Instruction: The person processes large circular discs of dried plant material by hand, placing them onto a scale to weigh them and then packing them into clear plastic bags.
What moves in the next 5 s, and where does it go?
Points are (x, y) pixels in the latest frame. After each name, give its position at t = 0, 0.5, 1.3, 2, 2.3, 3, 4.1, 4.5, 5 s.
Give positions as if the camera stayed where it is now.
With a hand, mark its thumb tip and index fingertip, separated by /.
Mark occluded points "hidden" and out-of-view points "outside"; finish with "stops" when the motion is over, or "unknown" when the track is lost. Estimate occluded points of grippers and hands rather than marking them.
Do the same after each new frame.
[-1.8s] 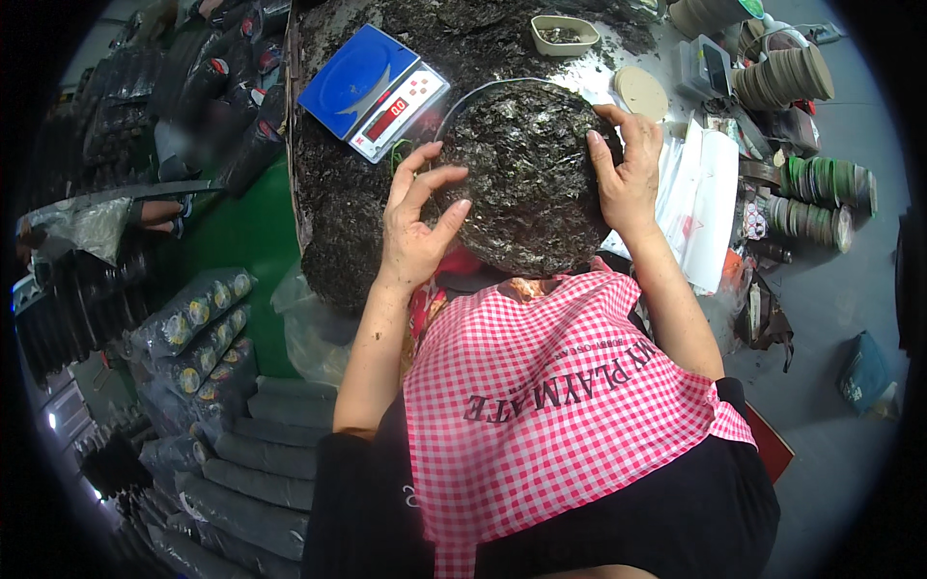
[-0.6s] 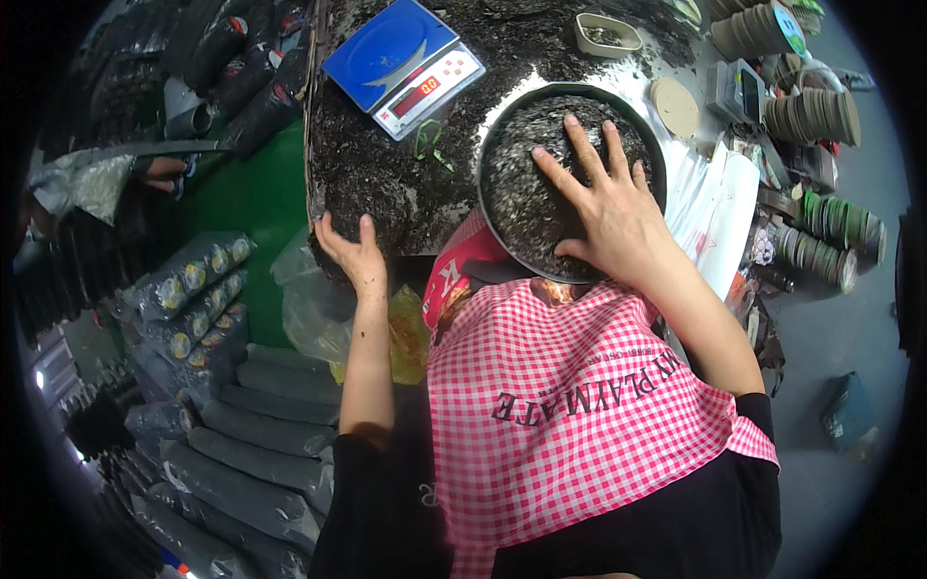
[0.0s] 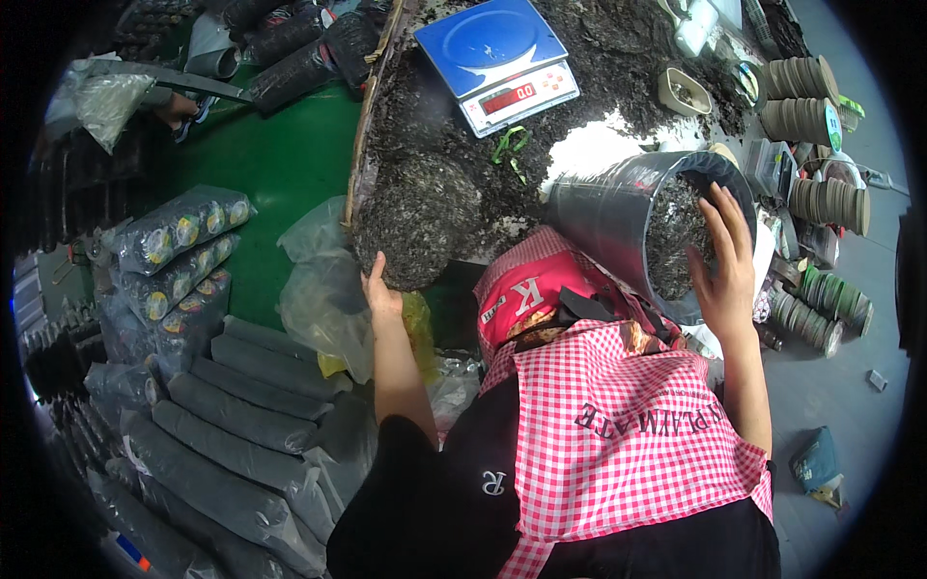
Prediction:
grey cylindrical bucket: (649, 229) (672, 229) stops
stack of dried seaweed discs: (417, 220) (441, 169) (813, 272) (840, 327) (761, 313) (684, 292) (657, 211) (702, 272) (547, 205)
round dried seaweed disc: hidden hidden (730, 216) (722, 234) (722, 234) (722, 234) (722, 234) (722, 234) hidden
left hand: (381, 252)/(368, 252) (408, 257)/(387, 194) (458, 249)/(429, 168) (492, 314)/(463, 233) (429, 299)/(388, 226) (457, 320)/(437, 272) (469, 265)/(459, 189) (500, 347)/(480, 217) (408, 286)/(415, 214)
right hand: (693, 248)/(700, 200) (441, 274)/(430, 182) (718, 268)/(780, 217) (579, 245)/(584, 241) (563, 309)/(570, 297) (544, 238)/(558, 238) (654, 239)/(678, 196) (551, 324)/(571, 259) (714, 262)/(751, 235)

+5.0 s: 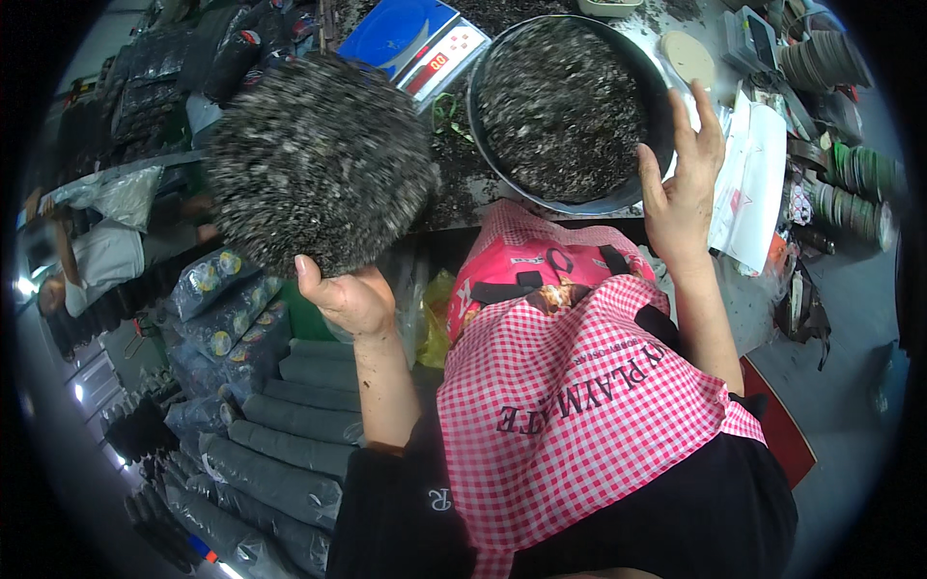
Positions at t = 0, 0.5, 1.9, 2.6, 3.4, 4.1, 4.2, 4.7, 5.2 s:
stack of dried seaweed discs: (319, 164) (554, 117) (555, 113) (555, 113) hidden hidden hidden hidden hidden
stack of dried seaweed discs: hidden (396, 182) (362, 176) (334, 145) (354, 142) (371, 131) (373, 137) (328, 141) (365, 124)
left hand: (305, 255)/(311, 205) (510, 161)/(442, 98) (359, 203)/(330, 175) (326, 215)/(295, 186) (379, 225)/(328, 170) (345, 235)/(329, 169) (362, 243)/(330, 168) (295, 236)/(296, 182) (316, 231)/(318, 169)
right hand: (651, 145)/(675, 93) (650, 121)/(657, 83) (397, 150)/(394, 133) (349, 245)/(330, 163) (436, 196)/(360, 180) (459, 207)/(448, 128) (379, 253)/(354, 141) (600, 168)/(676, 90) (518, 176)/(512, 149)

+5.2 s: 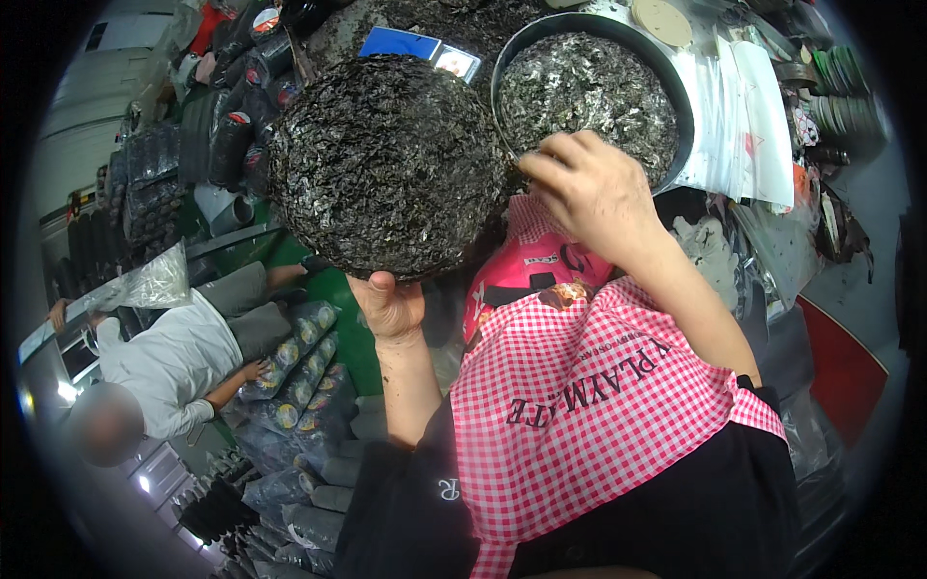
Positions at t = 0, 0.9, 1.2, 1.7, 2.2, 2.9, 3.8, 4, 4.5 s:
stack of dried seaweed discs: (388, 166) (383, 173) (388, 178) (382, 175) (348, 197) (339, 213) (369, 174) stops
left hand: (372, 280)/(353, 221) (365, 289)/(357, 216) (388, 316)/(376, 219) (364, 289)/(362, 220) (340, 332)/(354, 234) (373, 321)/(346, 245) (326, 270)/(339, 210) (349, 293)/(359, 213) (343, 277)/(356, 217)
right hand: (553, 178)/(541, 154) (547, 211)/(563, 100) (437, 300)/(390, 208) (555, 214)/(542, 107) (425, 275)/(427, 174) (400, 331)/(353, 214) (573, 174)/(547, 144) (498, 209)/(490, 135) (623, 131)/(681, 61)

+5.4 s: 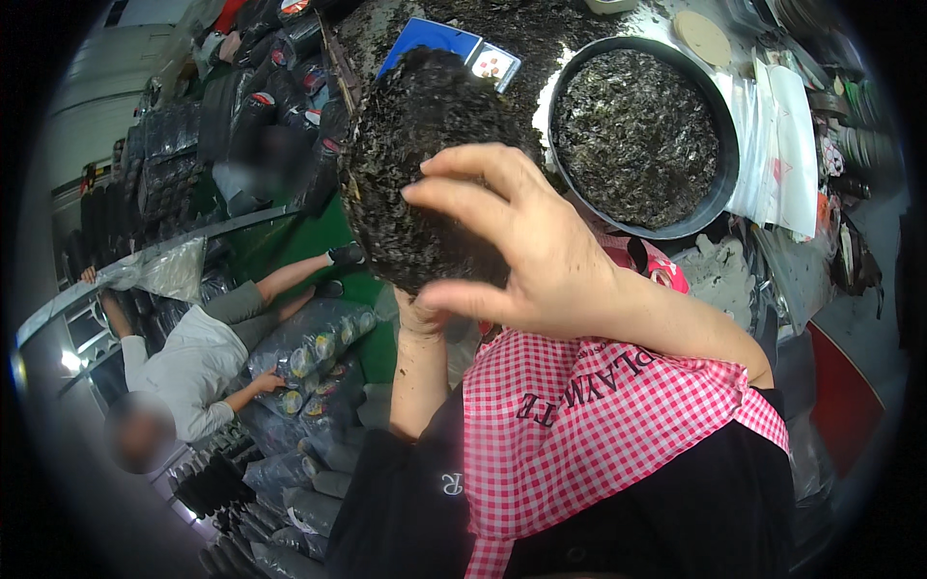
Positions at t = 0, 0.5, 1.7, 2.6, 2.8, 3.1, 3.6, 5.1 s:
grey cylindrical bucket: (642, 138) (642, 138) (642, 138) (642, 138) (642, 138) (642, 138) (619, 143) (669, 133)
stack of dried seaweed discs: (427, 171) (382, 164) (397, 190) (624, 117) (625, 128) (619, 138) (653, 149) hidden
stack of dried seaweed discs: hidden hidden hidden hidden hidden (455, 228) (465, 219) (445, 168)
left hand: (430, 296)/(424, 198) (492, 228)/(404, 192) (323, 288)/(352, 211) (467, 236)/(441, 156) (571, 199)/(522, 115) (598, 219)/(581, 165) (465, 239)/(438, 261) (397, 263)/(404, 196)
right hand: (439, 294)/(429, 197) (407, 226)/(414, 207) (648, 189)/(711, 139) (697, 144)/(734, 106) (695, 148)/(698, 125) (671, 183)/(673, 139) (657, 183)/(616, 127) (758, 162)/(758, 114)

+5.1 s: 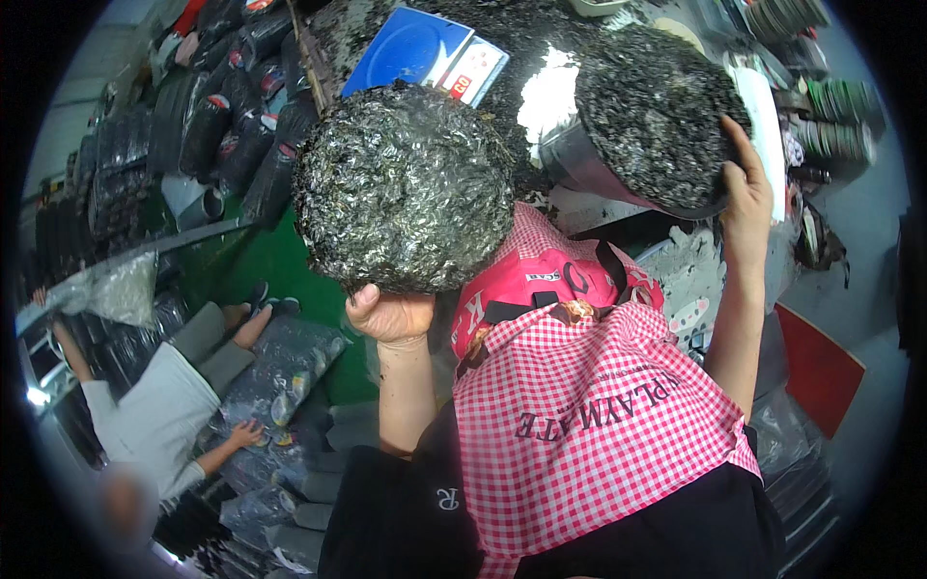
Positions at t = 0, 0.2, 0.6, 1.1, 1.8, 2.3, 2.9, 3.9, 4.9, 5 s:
grey cylindrical bucket: (637, 138) (663, 126) (663, 126) (663, 126) (663, 126) (619, 154) hidden hidden (717, 53) (717, 53)
stack of dried seaweed discs: (404, 188) (409, 187) (415, 181) (419, 169) (573, 137) (695, 73) stops
stack of dried seaweed discs: hidden hidden hidden hidden hidden hidden (442, 310) (533, 273) (540, 388) (527, 399)
large clear plastic bag: (374, 331) (374, 331) (374, 331) (374, 331) (374, 331) (374, 331) (388, 358) (342, 345) stops
left hand: (360, 295)/(361, 221) (371, 309)/(380, 221) (403, 324)/(391, 234) (355, 285)/(366, 210) (424, 260)/(430, 250) (490, 373)/(491, 371) (394, 311)/(382, 317) (521, 315)/(516, 323) (534, 457)/(525, 495) (510, 464)/(498, 505)
right hand: (728, 162)/(728, 115) (619, 206)/(622, 143) (497, 287)/(457, 226) (703, 174)/(720, 124) (683, 147)/(683, 124) (644, 109)/(619, 86) (396, 307)/(398, 302) (476, 212)/(474, 204) (509, 304)/(514, 296) (506, 312)/(511, 305)

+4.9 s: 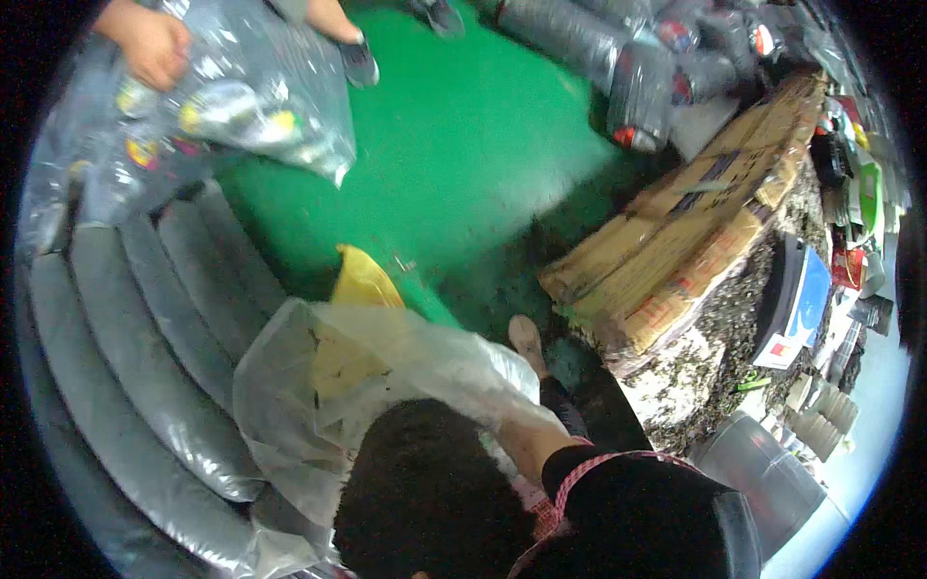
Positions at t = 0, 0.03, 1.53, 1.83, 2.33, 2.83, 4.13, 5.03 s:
stack of dried seaweed discs: (432, 492) (419, 496) (746, 356) (753, 422) (773, 418) (773, 418) (793, 457) (789, 467)
stack of dried seaweed discs: hidden hidden hidden hidden (698, 477) (695, 428) hidden hidden
left hand: (412, 572)/(351, 578) (400, 575)/outside (796, 435)/(775, 358) (763, 495)/(771, 424) (709, 513)/(704, 440) (689, 439)/(685, 400) (767, 560)/(787, 497) (757, 577)/(782, 521)
right hand: (475, 394)/(476, 385) (469, 400)/(468, 390) (724, 343)/(697, 324) (755, 374)/(747, 346) (703, 470)/(702, 446) (689, 459)/(695, 441) (759, 555)/(799, 536) outside/(800, 553)

